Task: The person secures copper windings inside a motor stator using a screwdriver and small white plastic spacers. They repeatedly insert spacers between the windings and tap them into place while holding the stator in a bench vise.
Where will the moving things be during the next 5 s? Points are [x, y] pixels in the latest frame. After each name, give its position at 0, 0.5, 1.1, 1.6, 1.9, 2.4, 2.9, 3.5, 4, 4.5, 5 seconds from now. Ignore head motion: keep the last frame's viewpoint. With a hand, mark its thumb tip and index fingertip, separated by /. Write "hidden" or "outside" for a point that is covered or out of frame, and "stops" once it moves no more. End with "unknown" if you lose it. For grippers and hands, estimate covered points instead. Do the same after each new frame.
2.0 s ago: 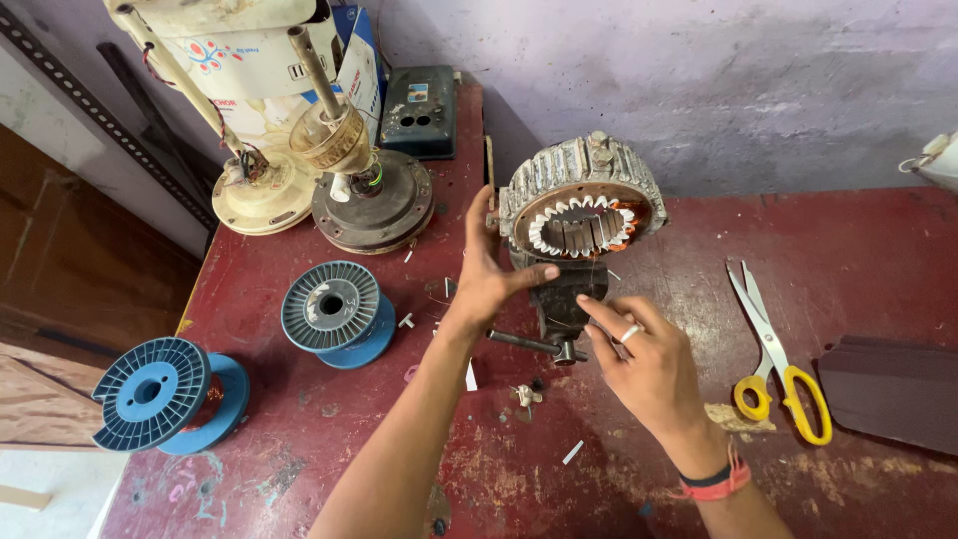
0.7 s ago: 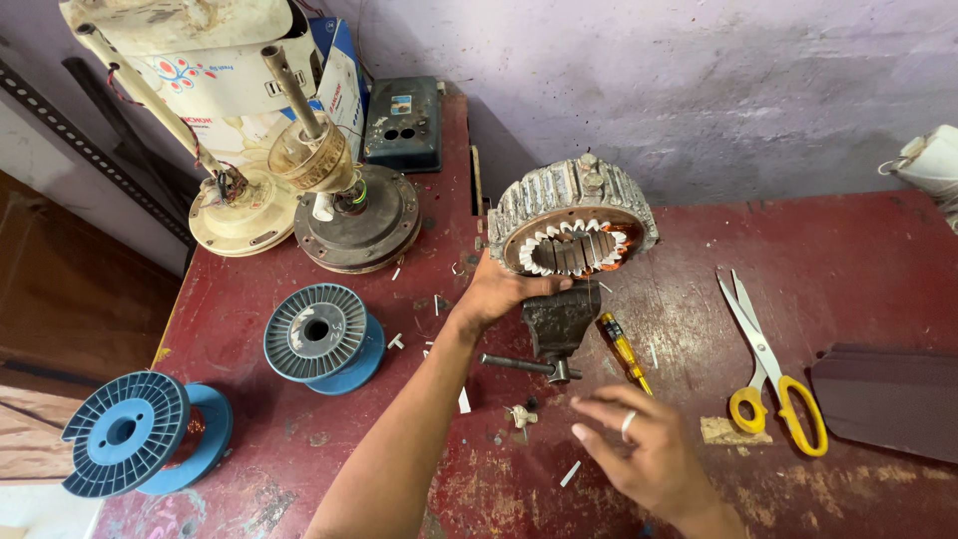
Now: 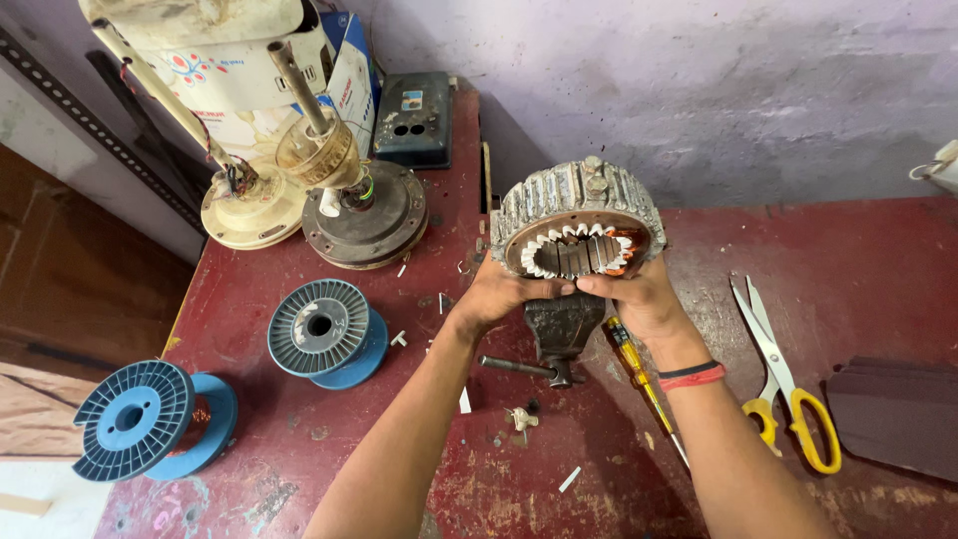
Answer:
thin copper wire strand: [585, 299] [584, 299] [594, 309] [587, 309] [582, 314] [574, 289] [585, 332] [576, 359] [582, 342] [584, 323] [581, 266]
left hand: [568, 294]/[565, 243] [567, 290]/[566, 240] [572, 290]/[573, 243] [572, 290]/[568, 235] [570, 294]/[559, 230] [566, 289]/[564, 237] [566, 291]/[562, 235] [468, 259]/[440, 229] [569, 360]/[583, 337] [576, 340]/[573, 319] [557, 303]/[546, 291]
right hand: [583, 284]/[589, 228] [590, 284]/[589, 236] [598, 281]/[598, 229] [588, 284]/[594, 234] [575, 298]/[584, 255] [570, 299]/[586, 296] [578, 402]/[578, 418] [550, 454]/[552, 472] [547, 455]/[550, 468] [600, 341]/[599, 331] [585, 271]/[593, 257]

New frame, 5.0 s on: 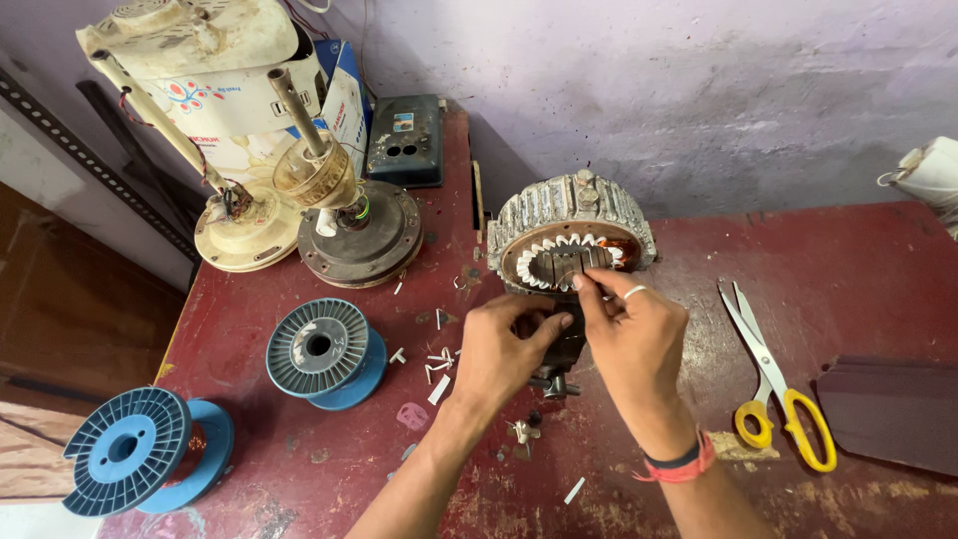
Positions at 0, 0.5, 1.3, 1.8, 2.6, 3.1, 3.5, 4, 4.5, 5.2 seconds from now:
thin copper wire strand: [579, 279] [570, 258] [576, 284] [576, 288] [553, 286] [557, 287] [572, 285] [559, 287] stops
left hand: [558, 314]/[547, 304] [463, 172]/[526, 216] [534, 180]/[558, 199] [522, 193]/[544, 209] [521, 192]/[534, 214] [520, 180]/[540, 204] [519, 186]/[531, 207] [516, 181]/[533, 209] [520, 194]/[537, 212] [538, 227]/[549, 216]
right hand: [583, 283]/[590, 270] [572, 260]/[579, 251] [583, 298]/[589, 288] [579, 306]/[575, 291] [551, 300]/[561, 289] [558, 298]/[566, 292] [573, 295]/[578, 298] [559, 295]/[569, 292] [558, 294]/[565, 297] [562, 294]/[564, 300]

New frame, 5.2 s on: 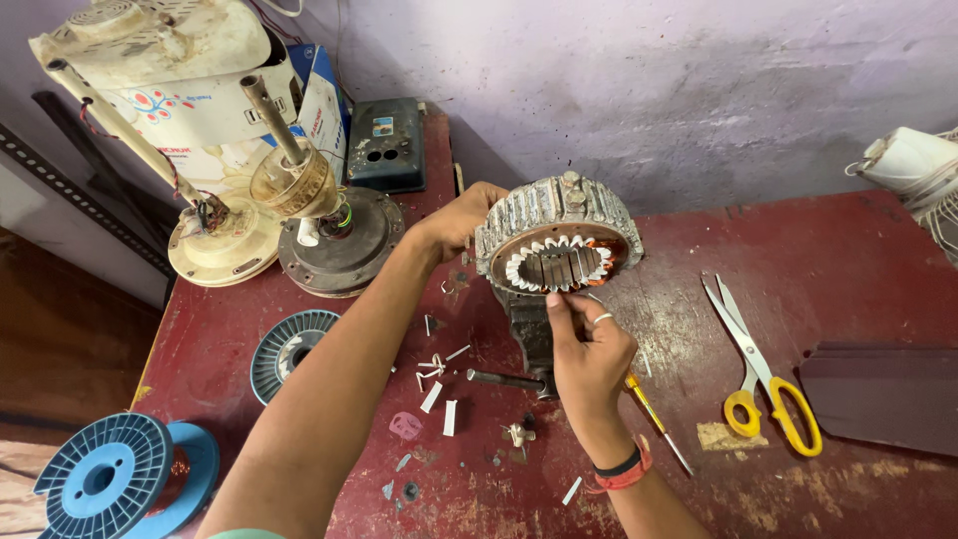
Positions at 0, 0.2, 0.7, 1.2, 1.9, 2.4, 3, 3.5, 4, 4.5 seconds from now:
thin copper wire strand: [554, 292] [565, 290] [571, 291] [575, 300] [581, 306] [590, 310] [580, 316] stops
left hand: [528, 231]/[538, 219] [529, 232]/[537, 224] [543, 230]/[552, 222] [541, 207]/[551, 191] [538, 206]/[545, 198] [548, 309]/[516, 231] [562, 300]/[542, 254] [563, 300]/[545, 256] [567, 300]/[547, 254] [570, 303]/[547, 254]
right hand: [555, 299]/[557, 304] [565, 298]/[559, 313] [573, 299]/[568, 311] [573, 317]/[567, 327] [586, 334]/[578, 351] [594, 333]/[584, 343] [606, 187]/[587, 195] [581, 213]/[574, 220] stops

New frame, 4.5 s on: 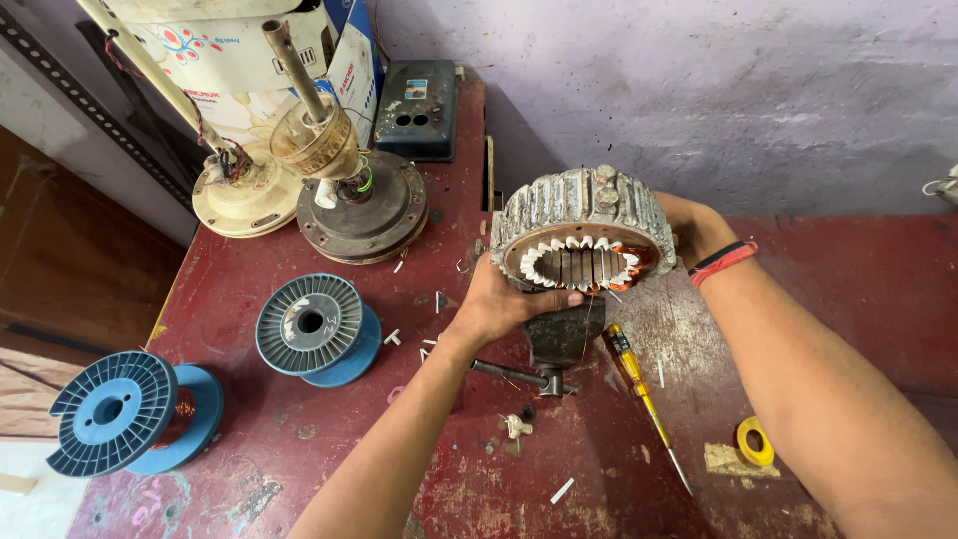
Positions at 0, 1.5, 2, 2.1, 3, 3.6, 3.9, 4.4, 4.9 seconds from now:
yellow screwdriver: [647, 400] [647, 400] [647, 400] [647, 400] [647, 400] [647, 400] [640, 413] [814, 164] [680, 169]
right hand: [607, 204]/[595, 214] [590, 334]/[589, 340] [585, 347]/[582, 353] [584, 337]/[581, 344] [586, 350]/[583, 360] [620, 394]/[635, 387] [642, 421]/[649, 412] [758, 166]/[775, 155] [661, 185]/[657, 174]

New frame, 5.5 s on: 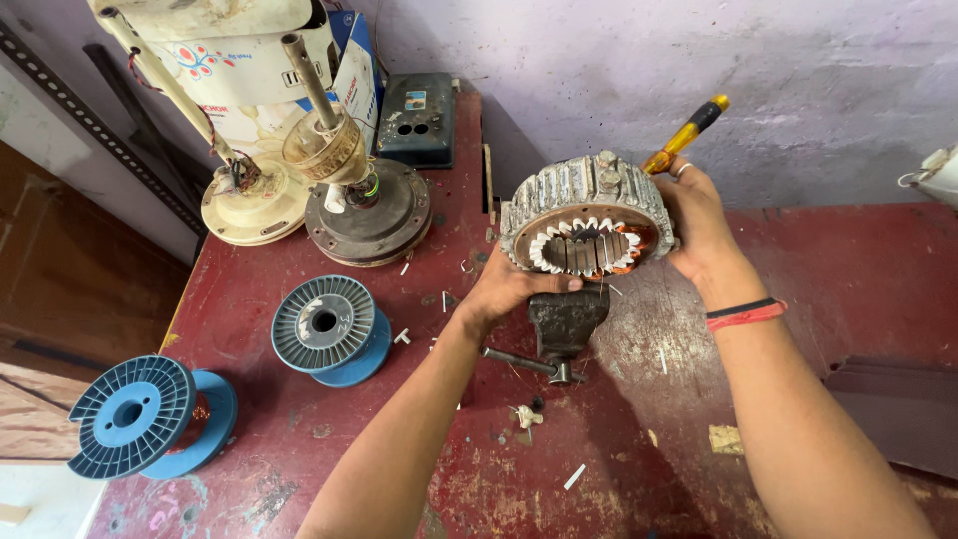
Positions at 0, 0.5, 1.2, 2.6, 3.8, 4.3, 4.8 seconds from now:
yellow screwdriver: [666, 154] [659, 146] [619, 135] [619, 161] [612, 113] [608, 115] [625, 111]
right hand: [651, 175]/[644, 166] [645, 165]/[645, 159] [614, 162]/[614, 148] [641, 179]/[634, 172] [602, 162]/[596, 135] [599, 164]/[594, 145] [614, 164]/[609, 134]

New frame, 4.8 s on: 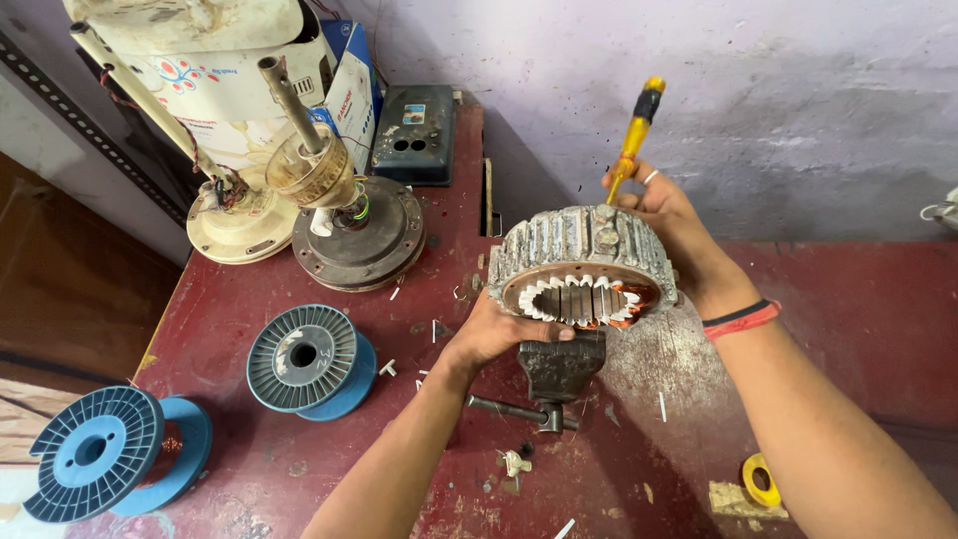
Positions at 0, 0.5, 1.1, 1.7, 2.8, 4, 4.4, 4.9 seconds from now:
yellow screwdriver: [624, 166] [675, 179] [623, 457] stops
thin copper wire strand: hidden hidden [595, 332] [600, 339] [577, 338] [602, 387] [588, 408] [582, 403]
left hand: [567, 340]/[562, 277] [568, 341]/[564, 281] [569, 344]/[566, 277] [570, 344]/[567, 282] [565, 340]/[567, 288] [488, 355]/[472, 320] [576, 414]/[596, 390] [578, 406]/[594, 382]
right hand: [613, 211]/[609, 179] [672, 205]/[674, 190] [648, 409]/[666, 383] [622, 346]/[598, 289] [589, 336]/[588, 293] [602, 407]/[619, 379] [571, 447]/[572, 446] [561, 448]/[557, 445]

